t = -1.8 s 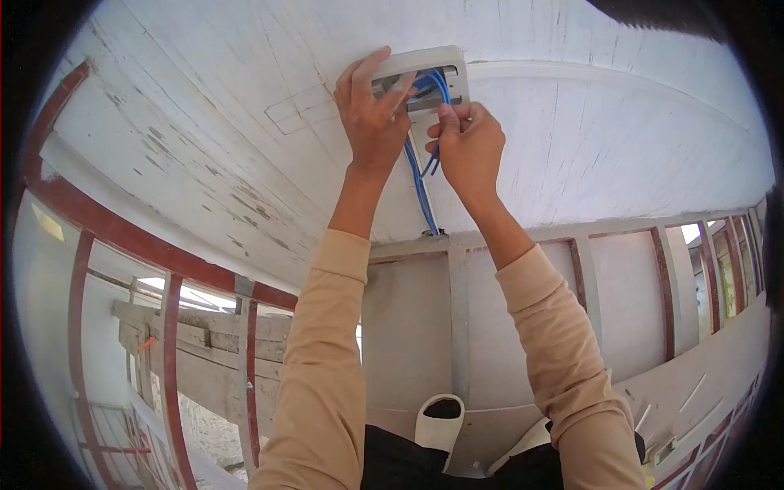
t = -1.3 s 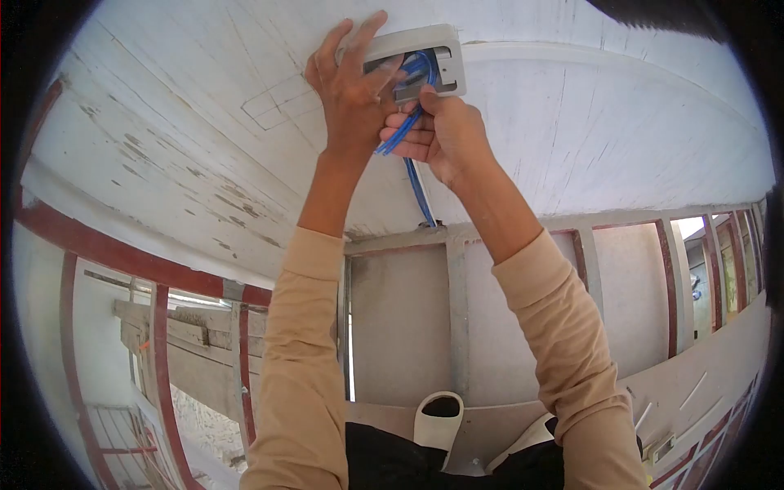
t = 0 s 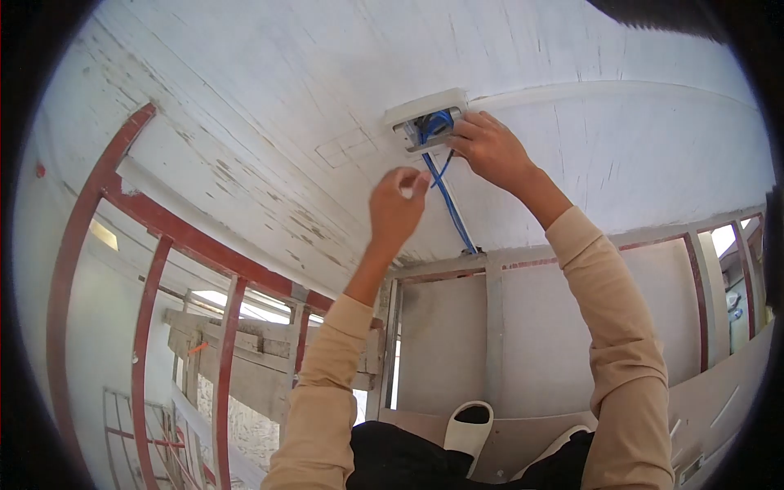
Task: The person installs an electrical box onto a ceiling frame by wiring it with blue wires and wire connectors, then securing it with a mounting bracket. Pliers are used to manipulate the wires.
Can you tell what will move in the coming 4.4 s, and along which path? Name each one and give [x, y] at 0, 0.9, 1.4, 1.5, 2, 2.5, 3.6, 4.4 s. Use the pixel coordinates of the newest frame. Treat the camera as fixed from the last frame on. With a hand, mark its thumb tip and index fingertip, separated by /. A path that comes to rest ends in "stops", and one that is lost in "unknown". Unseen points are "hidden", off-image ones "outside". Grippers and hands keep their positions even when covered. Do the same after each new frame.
blue wire bundle: [437, 129] [426, 129] [418, 139] [416, 139] [421, 131] [421, 131] [437, 129] [437, 129]
white electrical box cover: [426, 121] [429, 120] [428, 120] [428, 120] [428, 120] [426, 121] [452, 117] [430, 122]
left hand: [424, 175]/[415, 173] [418, 143]/[402, 145] [408, 146]/[405, 147] [410, 146]/[407, 146] [418, 135]/[411, 133] [416, 132]/[384, 130] [462, 142]/[439, 99] [361, 134]/[376, 124]
right hand: [455, 152]/[455, 144] [450, 144]/[452, 139] [439, 138]/[436, 119] [439, 139]/[437, 120] [440, 140]/[438, 120] [442, 135]/[439, 120] [488, 139]/[483, 87] [463, 132]/[482, 144]

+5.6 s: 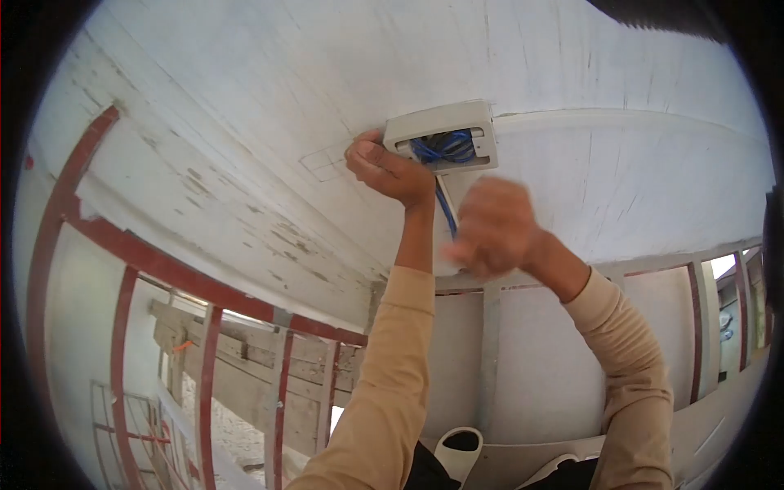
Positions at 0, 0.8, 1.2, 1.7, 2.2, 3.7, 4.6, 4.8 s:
white electrical box cover: [441, 140] [446, 139] [451, 144] [439, 144] [458, 163] [446, 162] [441, 150] [442, 148]
left hand: [361, 144]/[377, 136] [423, 134]/[420, 115] [422, 133]/[419, 117] [326, 128]/[328, 116] [369, 106]/[365, 95] [421, 179]/[399, 128] [416, 171]/[388, 125] [419, 168]/[386, 120]
right hand: [438, 247]/[477, 233] [478, 163]/[477, 102] [495, 160]/[477, 109] [485, 169]/[467, 110] [490, 171]/[466, 122] [497, 161]/[485, 115] [518, 167]/[534, 121] [518, 168]/[537, 122]

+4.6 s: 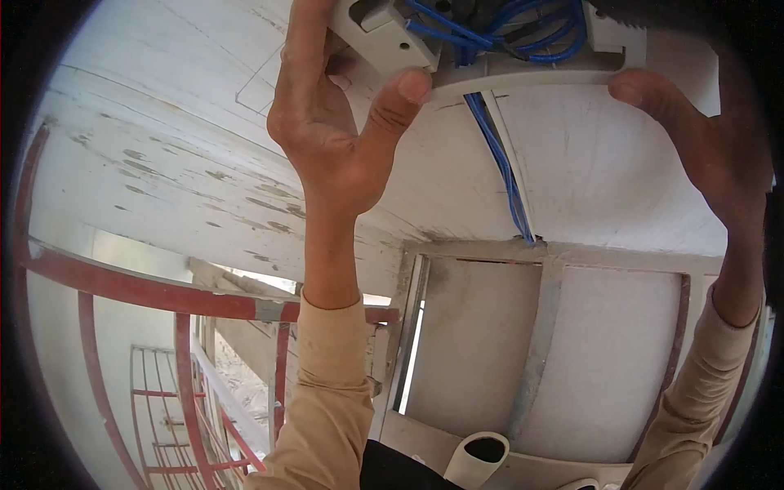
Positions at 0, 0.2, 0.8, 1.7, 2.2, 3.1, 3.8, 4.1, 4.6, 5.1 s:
white electrical box cover: [490, 37] [493, 31] [512, 20] [470, 1] [484, 10] [496, 29] [505, 18] [500, 3] stops
left hand: [427, 79]/outside [430, 69]/outside [412, 84]/outside [399, 73]/outside [396, 70]/outside [413, 65]/outside [410, 56]/outside [405, 60]/outside [454, 99]/outside [476, 83]/outside

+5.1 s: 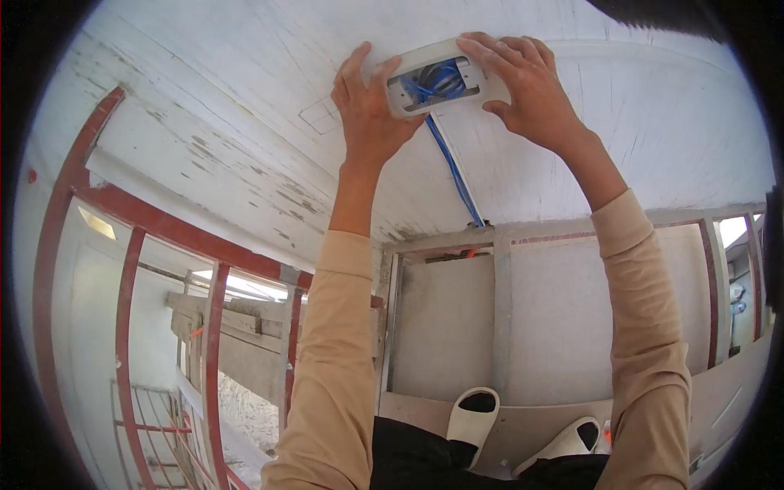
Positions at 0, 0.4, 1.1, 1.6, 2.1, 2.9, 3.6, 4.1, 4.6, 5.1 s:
white electrical box cover: [434, 80] [435, 78] [433, 79] [437, 81] [443, 96] [579, 340] [571, 267] [585, 258] [625, 287] [619, 457]
left hand: [427, 109]/[399, 56] [425, 113]/[397, 61] [424, 111]/[397, 53] [425, 116]/[406, 54] [398, 119]/[363, 82] [384, 103]/[388, 80] [392, 103]/[396, 89] [392, 90]/[399, 87] [383, 96]/[391, 86] [388, 97]/[395, 82]
right hand: [489, 92]/[461, 45] [488, 89]/[460, 42] [486, 84]/[453, 41] [493, 77]/[457, 41] [498, 84]/[455, 55] [611, 361]/[604, 307] [619, 303]/[607, 229] [628, 300]/[631, 222] [657, 305]/[658, 256] [595, 479]/[629, 468]

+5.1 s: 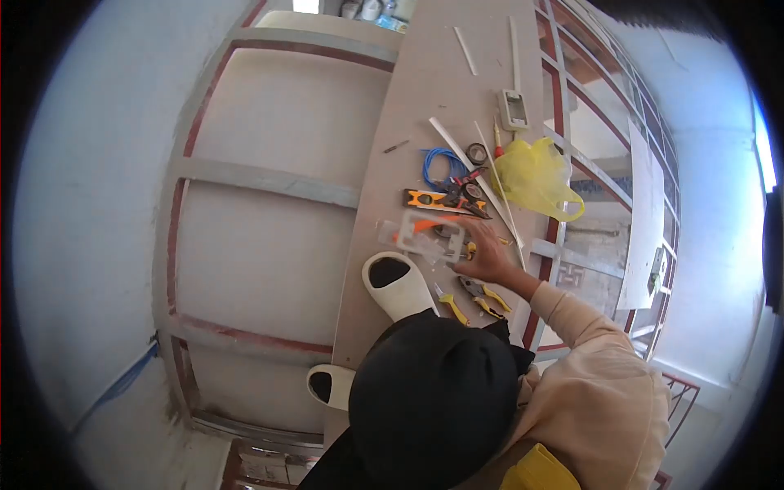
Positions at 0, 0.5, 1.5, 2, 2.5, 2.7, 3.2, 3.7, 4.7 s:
white electrical box cover: [432, 236] [440, 251] stops
white electrical box cover: [513, 109] [513, 109] [445, 126] [380, 159] [222, 342] [226, 345] [226, 359] [229, 413] [391, 158]
white mounting base plate: [514, 110] [514, 110] [444, 136] [385, 176] [253, 309] [259, 311] [265, 317] [264, 333] [223, 393]
right hand: [453, 265]/[457, 220] [493, 142]/[506, 126] [485, 118]/[429, 123] [438, 156]/[392, 168] [284, 341]/[275, 308] [280, 347]/[274, 307] [276, 340]/[277, 317] [309, 388]/[224, 288] [398, 161]/[410, 106]

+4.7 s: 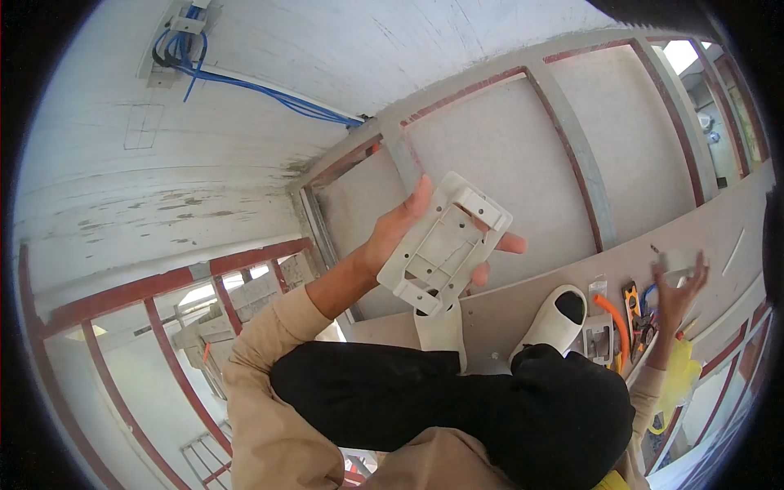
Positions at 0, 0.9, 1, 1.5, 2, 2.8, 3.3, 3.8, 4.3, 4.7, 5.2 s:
white electrical box cover: [677, 272] [705, 300] stops
white mounting base plate: [445, 245] [452, 240] [461, 238] [471, 255] [471, 270] [480, 274] [552, 245] [560, 231] [572, 235] [561, 242] [560, 336]
left hand: [415, 173]/[498, 207] [426, 172]/[507, 197] [435, 170]/[516, 199] [449, 189]/[524, 227] [454, 204]/[515, 241] [442, 194]/[511, 226] [460, 206]/[533, 232] [520, 285]/[525, 219] [495, 230]/[500, 215] [501, 231]/[502, 215] [546, 272]/[568, 276]
right hand: [661, 267]/[701, 252] [705, 265]/[714, 263] [672, 252]/[679, 241] [539, 265]/[558, 229] [507, 278]/[529, 243] [509, 265]/[528, 239] [545, 222]/[533, 209] [555, 229]/[525, 209] [550, 224]/[526, 215] [535, 229]/[509, 221] [559, 300]/[540, 275]

